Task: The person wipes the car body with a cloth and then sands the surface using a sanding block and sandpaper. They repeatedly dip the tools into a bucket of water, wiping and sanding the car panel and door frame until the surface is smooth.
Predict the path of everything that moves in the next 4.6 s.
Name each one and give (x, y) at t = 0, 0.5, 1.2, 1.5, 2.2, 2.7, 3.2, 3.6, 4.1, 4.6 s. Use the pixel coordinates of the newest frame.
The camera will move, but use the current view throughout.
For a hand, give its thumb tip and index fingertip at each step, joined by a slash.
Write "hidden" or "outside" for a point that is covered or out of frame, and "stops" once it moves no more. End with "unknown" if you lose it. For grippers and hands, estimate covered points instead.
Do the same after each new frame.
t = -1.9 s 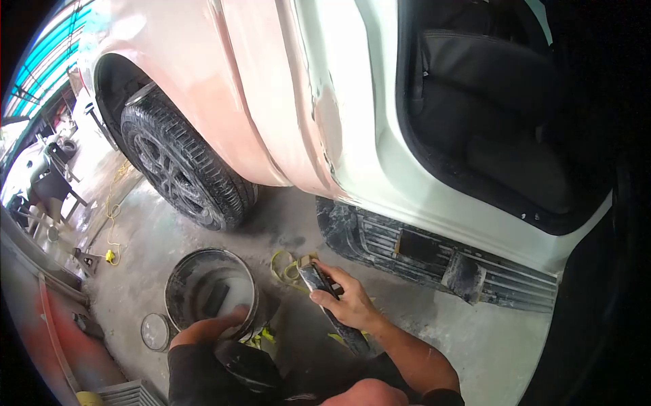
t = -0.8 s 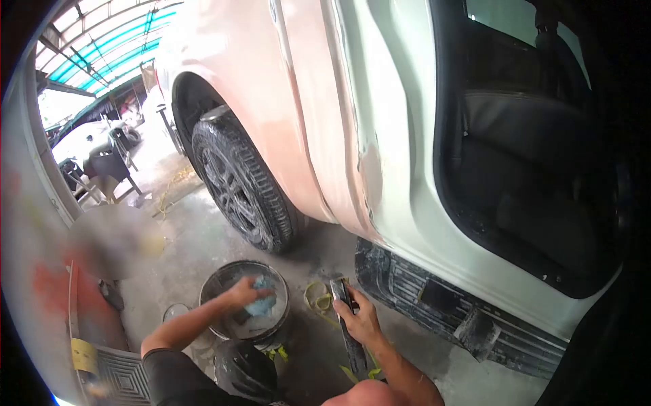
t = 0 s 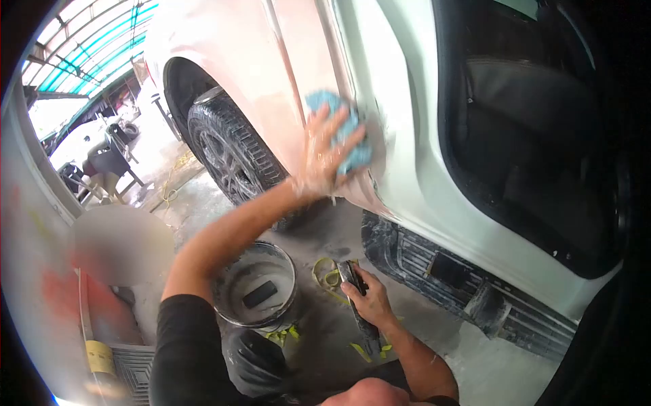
blue cloth: (344, 132) (308, 20) (338, 178) (336, 197) (348, 283) (338, 288) (336, 285) (335, 287) (337, 287) (349, 281)
long sanding block wrapped in tan sandpaper: (360, 307) (358, 307) (365, 306) (377, 310) (357, 318) (358, 315) (355, 312) (354, 315) (357, 317) (357, 322)
left hand: (355, 165)/(363, 130) (324, 9)/outside (354, 174)/(322, 159) (349, 194)/(328, 176) (354, 288)/(348, 267) (362, 165)/(329, 113) outside (384, 110)/(325, 53) (354, 215)/(330, 176) (353, 184)/(312, 125)
right hand: (343, 286)/(353, 266) (341, 288)/(354, 267) (350, 284)/(361, 267) (364, 289)/(372, 272) (363, 280)/(350, 279) (356, 287)/(347, 288) (352, 286)/(342, 286) (350, 287)/(343, 288) (354, 289)/(346, 288) (368, 285)/(360, 279)

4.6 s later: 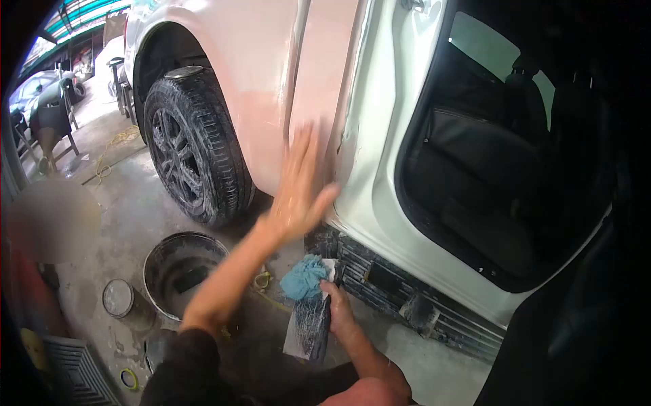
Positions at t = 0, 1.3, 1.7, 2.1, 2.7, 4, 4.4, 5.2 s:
blue cloth: (303, 278) (303, 280) (296, 282) (310, 272) (265, 232) (263, 238) (272, 238) (269, 239)
long sanding block wrapped in tan sandpaper: (310, 317) (311, 316) (307, 316) (310, 309) (278, 238) (307, 129) (307, 84) (330, 60)
left hand: (337, 189)/(315, 131) (360, 88)/(320, 31) (338, 163)/(306, 111) (296, 230)/(286, 186) (251, 231)/(272, 223) (251, 232)/(263, 229) stops
right hand: (322, 282)/(311, 278) (318, 280)/(311, 273) (310, 283)/(305, 276) (316, 277)/(319, 270) (267, 246)/(292, 210) (310, 141)/(287, 115) (307, 94)/(281, 67) (323, 72)/(297, 41)

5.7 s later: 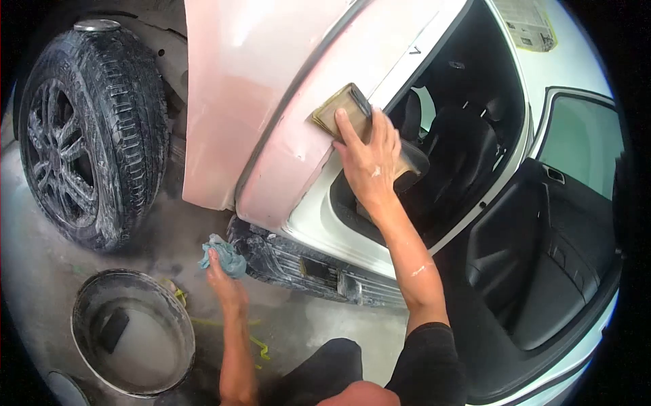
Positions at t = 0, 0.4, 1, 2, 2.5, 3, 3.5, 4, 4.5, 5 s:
blue cloth: (224, 257) (225, 258) (225, 259) (227, 258) (226, 255) (226, 256) (229, 254) (235, 254) (244, 233) (323, 71)
long sanding block wrapped in tan sandpaper: (363, 134) (370, 112) (359, 142) (365, 134) (382, 112) (406, 86) (354, 131) (374, 90) (318, 255) (273, 291)
left hand: (207, 252)/(215, 244) (211, 254)/(219, 245) (211, 253)/(218, 244) (215, 253)/(220, 243) (213, 252)/(219, 242) (215, 253)/(219, 241) (213, 251)/(223, 238) (225, 251)/(228, 235) (248, 232)/(242, 212) (340, 86)/(332, 56)
right hand: (340, 140)/(338, 107) (341, 121)/(343, 85) (334, 144)/(334, 112) (341, 140)/(342, 105) (359, 117)/(364, 80) (376, 84)/(392, 50) (338, 130)/(333, 96) (351, 86)/(347, 51) (304, 269)/(307, 237) (266, 304)/(259, 278)

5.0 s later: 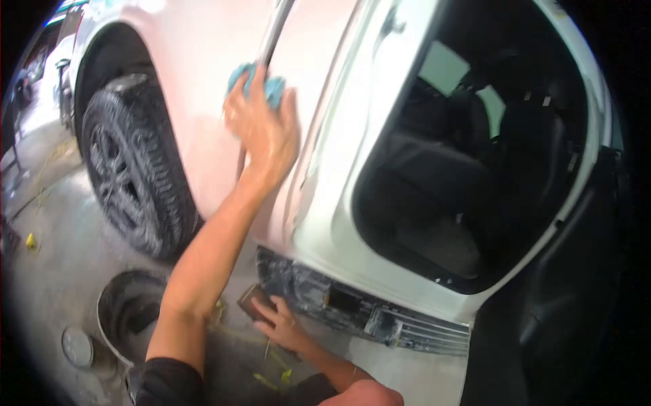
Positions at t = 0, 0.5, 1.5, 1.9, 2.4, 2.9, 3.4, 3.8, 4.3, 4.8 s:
blue cloth: (256, 86) (235, 188) (172, 327) hidden hidden hidden hidden (165, 359) stops
long sanding block wrapped in tan sandpaper: (269, 315) (257, 321) (263, 334) (259, 335) (254, 336) (248, 326) (296, 297) (302, 290) stops
dark square sandpaper sheet: (380, 325) (380, 325) (380, 325) (380, 325) (380, 325) (380, 325) (380, 325) (380, 325) (379, 323) (329, 310)
left hand: (287, 95)/(261, 68) (249, 206)/(241, 177) (181, 337)/(176, 327) (181, 366)/(179, 357) (181, 366)/(178, 358) (179, 359)/(175, 352) (176, 359)/(173, 350) (176, 358)/(173, 349) (176, 353)/(175, 339) (177, 337)/(167, 332)
right hand: (258, 325)/(255, 300) (248, 324)/(243, 302) (252, 339)/(244, 318) (247, 340)/(240, 318) (243, 343)/(234, 323) (241, 342)/(227, 318) (282, 305)/(268, 284) (297, 303)/(304, 278) (379, 337)/(375, 321) (346, 307)/(343, 302)

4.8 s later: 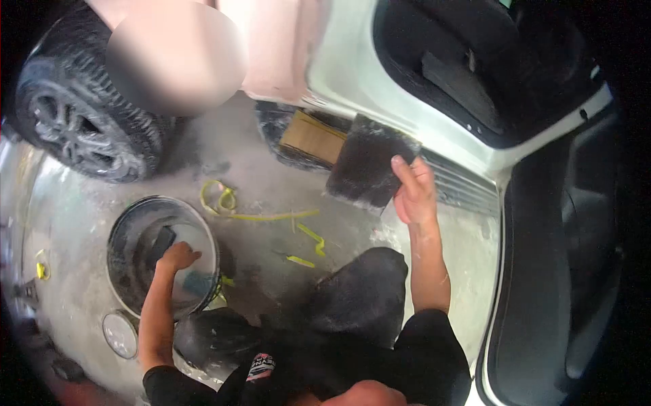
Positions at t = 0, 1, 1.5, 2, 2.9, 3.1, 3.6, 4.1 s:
small folded sandpaper piece: hidden hidden hidden (195, 247) (171, 222) (161, 218) (180, 249) (188, 245)
left hand: (198, 254)/(187, 254) (210, 260)/(201, 239) (207, 266)/(201, 262) (196, 252)/(190, 249) (150, 223)/(154, 215) (137, 211)/(145, 208) (172, 244)/(171, 235) (194, 255)/(189, 241)
right hand: (396, 159)/(389, 153) (421, 161)/(423, 142) (394, 154)/(407, 133) (350, 63)/(366, 43) (373, 46)/(378, 30) (381, 36)/(391, 24) (364, 37)/(372, 33) (363, 40)/(377, 33)

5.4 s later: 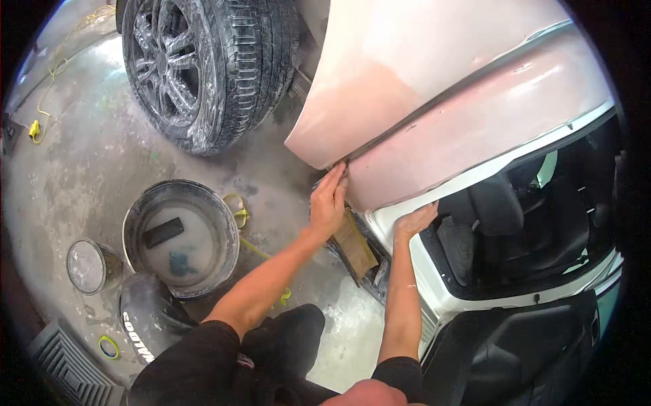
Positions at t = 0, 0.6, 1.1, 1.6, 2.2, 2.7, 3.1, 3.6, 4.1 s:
small folded sandpaper piece: (344, 168) (367, 155) (358, 156) (338, 165) (367, 150) (366, 154) (344, 165) (386, 140) (333, 172)
left hand: (341, 184)/(342, 164) (362, 174)/(366, 157) (356, 165)/(354, 167) (338, 175)/(338, 170) (365, 171)/(366, 150) (364, 171)/(366, 149) (339, 182)/(340, 166) (377, 163)/(383, 142) (333, 179)/(334, 172)

